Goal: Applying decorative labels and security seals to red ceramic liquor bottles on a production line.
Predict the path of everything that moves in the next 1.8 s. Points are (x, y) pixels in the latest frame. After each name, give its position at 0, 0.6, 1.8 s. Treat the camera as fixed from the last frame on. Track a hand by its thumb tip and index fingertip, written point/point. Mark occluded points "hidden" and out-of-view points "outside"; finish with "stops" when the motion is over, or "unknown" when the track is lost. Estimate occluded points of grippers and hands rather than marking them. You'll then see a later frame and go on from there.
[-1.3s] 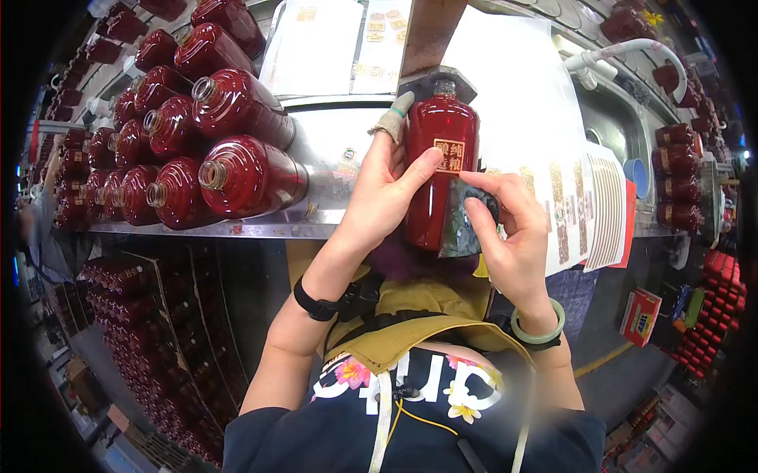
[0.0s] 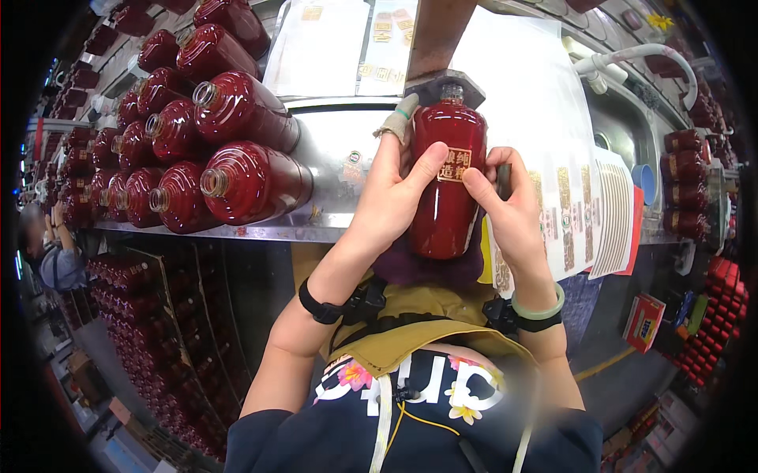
dark green-gray scraper card: (503, 181) hidden (427, 213)
left hand: (444, 146)/(416, 101) (465, 217)/(412, 137) (415, 258)/(360, 161)
right hand: (466, 173)/(484, 164) (471, 179)/(443, 146) (460, 227)/(449, 224)

